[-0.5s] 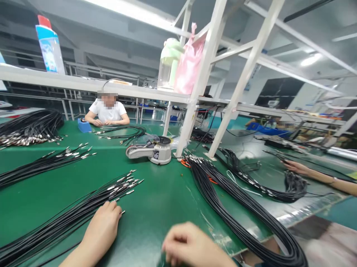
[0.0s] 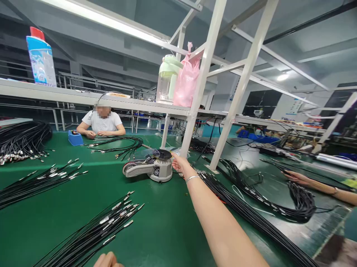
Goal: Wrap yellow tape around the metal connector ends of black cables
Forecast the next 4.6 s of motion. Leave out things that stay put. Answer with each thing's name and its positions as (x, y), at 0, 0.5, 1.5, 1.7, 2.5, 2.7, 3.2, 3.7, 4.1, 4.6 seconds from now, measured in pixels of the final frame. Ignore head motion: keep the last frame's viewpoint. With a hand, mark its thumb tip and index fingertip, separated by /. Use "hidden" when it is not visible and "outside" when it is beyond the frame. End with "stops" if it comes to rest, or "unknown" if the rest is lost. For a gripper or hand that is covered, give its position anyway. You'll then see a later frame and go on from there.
black cable with metal connector: (113, 258) (110, 253) outside outside outside outside outside outside outside outside
piece of yellow tape: hidden (171, 163) outside outside outside outside outside outside outside outside
right hand: (172, 155)/(172, 156) (172, 158)/(170, 160) outside outside outside outside outside outside outside outside

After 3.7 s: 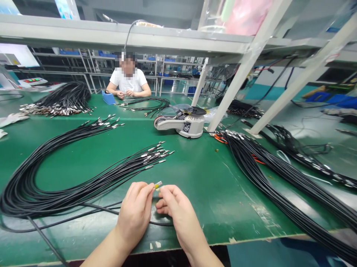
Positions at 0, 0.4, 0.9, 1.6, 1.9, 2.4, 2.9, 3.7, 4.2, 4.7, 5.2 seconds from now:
black cable with metal connector: (156, 186) (155, 187) (156, 189) (155, 192) (154, 201) (150, 197) (153, 193) (161, 217) (167, 215) (164, 217) (168, 221)
piece of yellow tape: (157, 188) (157, 189) (156, 190) (156, 192) (155, 200) (153, 194) (155, 189) (164, 216) (167, 214) (166, 216) (169, 220)
left hand: (151, 192)/(156, 187) (150, 191)/(156, 188) (153, 190)/(154, 198) (155, 192)/(153, 203) (154, 203)/(151, 214) (150, 199)/(146, 208) (154, 186)/(159, 197) (160, 219)/(167, 215) (163, 217)/(168, 215) (161, 218)/(167, 212) (164, 221)/(170, 222)
right hand: (161, 186)/(158, 191) (157, 189)/(156, 195) (156, 190)/(155, 194) (157, 192)/(156, 197) (157, 200)/(158, 199) (160, 188)/(155, 188) (157, 181)/(158, 189) (169, 210)/(170, 214) (169, 213)/(171, 219) (171, 214)/(171, 220) (170, 220)/(170, 224)

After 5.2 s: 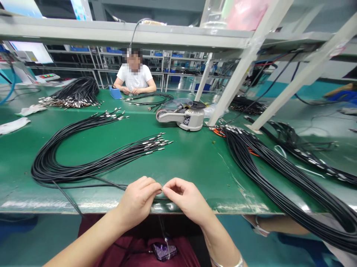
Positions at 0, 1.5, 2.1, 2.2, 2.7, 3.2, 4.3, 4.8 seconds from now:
black cable with metal connector: (161, 189) (158, 190) (160, 191) (159, 189) (161, 191) (156, 200) stops
black cable with metal connector: hidden hidden hidden hidden hidden (148, 150) (153, 157) (153, 156)
left hand: (158, 189)/(163, 191) (156, 189)/(159, 195) (159, 190)/(164, 194) (159, 190)/(163, 193) (162, 192)/(160, 204) (148, 152)/(150, 156) (152, 160)/(156, 159) unknown
right hand: (163, 188)/(163, 193) (165, 188)/(164, 195) (165, 188)/(164, 195) (165, 187)/(163, 195) (165, 188)/(165, 198) (174, 185)/(176, 199) (161, 151)/(161, 155) (211, 105)/(210, 108)

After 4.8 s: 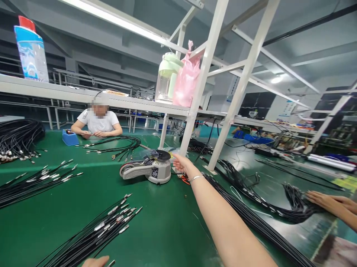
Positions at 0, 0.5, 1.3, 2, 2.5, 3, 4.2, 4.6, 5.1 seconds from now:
black cable with metal connector: (106, 261) (106, 259) (99, 263) (100, 261) (100, 258) (98, 257) (95, 265) outside outside
piece of yellow tape: hidden (168, 165) outside outside (102, 261) (101, 258) (96, 265) outside outside
right hand: (173, 156)/(173, 157) (167, 165)/(164, 166) outside outside/(101, 266) outside/(104, 264) (100, 261)/outside (99, 266)/outside outside outside

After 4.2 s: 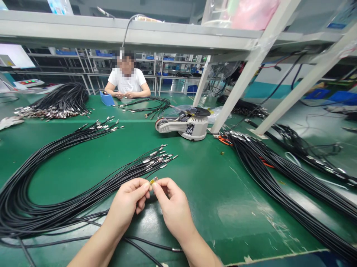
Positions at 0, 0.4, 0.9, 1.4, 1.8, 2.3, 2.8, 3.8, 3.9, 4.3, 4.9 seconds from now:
black cable with metal connector: (152, 182) (151, 191) (157, 198) (160, 195) (157, 196) (157, 191) (156, 192) (156, 189) (154, 185) (152, 182) (152, 182)
piece of yellow tape: (152, 182) (151, 192) (158, 197) (161, 195) (158, 195) (157, 191) (157, 191) (157, 189) (154, 187) (153, 184) (152, 185)
left hand: (152, 181)/(150, 193) (150, 193)/(146, 202) (159, 198)/(153, 205) (162, 197)/(161, 201) (160, 195)/(155, 201) (160, 193)/(158, 198) (159, 194)/(159, 200) (160, 190)/(158, 194) (157, 187)/(155, 191) (155, 184)/(153, 188) (154, 185)/(153, 189)
right hand: (155, 183)/(154, 189) (154, 190)/(155, 191) (162, 196)/(162, 198) (163, 191)/(165, 198) (159, 189)/(159, 194) (161, 184)/(161, 189) (160, 184)/(160, 193) (162, 180)/(159, 186) (167, 182)/(161, 180) (164, 192)/(153, 180) (162, 194)/(150, 182)

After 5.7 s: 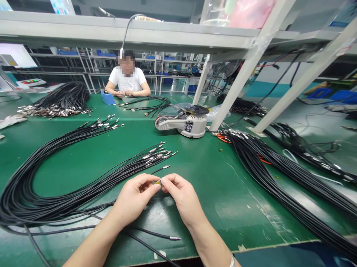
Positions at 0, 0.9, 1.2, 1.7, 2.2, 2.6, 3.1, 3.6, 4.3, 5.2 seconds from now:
black cable with metal connector: (158, 182) (152, 191) (154, 196) (159, 197) (161, 197) (162, 197) (162, 198) (162, 195) (163, 206) (170, 244)
black cable with metal connector: (162, 168) (162, 168) (162, 168) (162, 168) (162, 168) (162, 168) (162, 168) (162, 168) (162, 168) (171, 175)
piece of yellow tape: (158, 182) (160, 189) (161, 195) (162, 197) (163, 198) (163, 198) (164, 199) (164, 195) hidden hidden
left hand: (160, 185)/(162, 183) (132, 201)/(137, 196) (146, 200)/(149, 206) (158, 198)/(159, 204) (161, 199)/(161, 207) (161, 199)/(161, 207) (163, 201)/(160, 212) (163, 199)/(163, 208) (165, 210)/(163, 223) (169, 175)/(172, 178)
right hand: (162, 178)/(162, 185) (163, 184)/(163, 189) (166, 193)/(166, 198) (166, 193)/(167, 200) (167, 195)/(167, 201) (166, 194)/(168, 201) (166, 197)/(165, 202) (169, 191)/(167, 198) (167, 202)/(165, 205) (174, 170)/(177, 176)

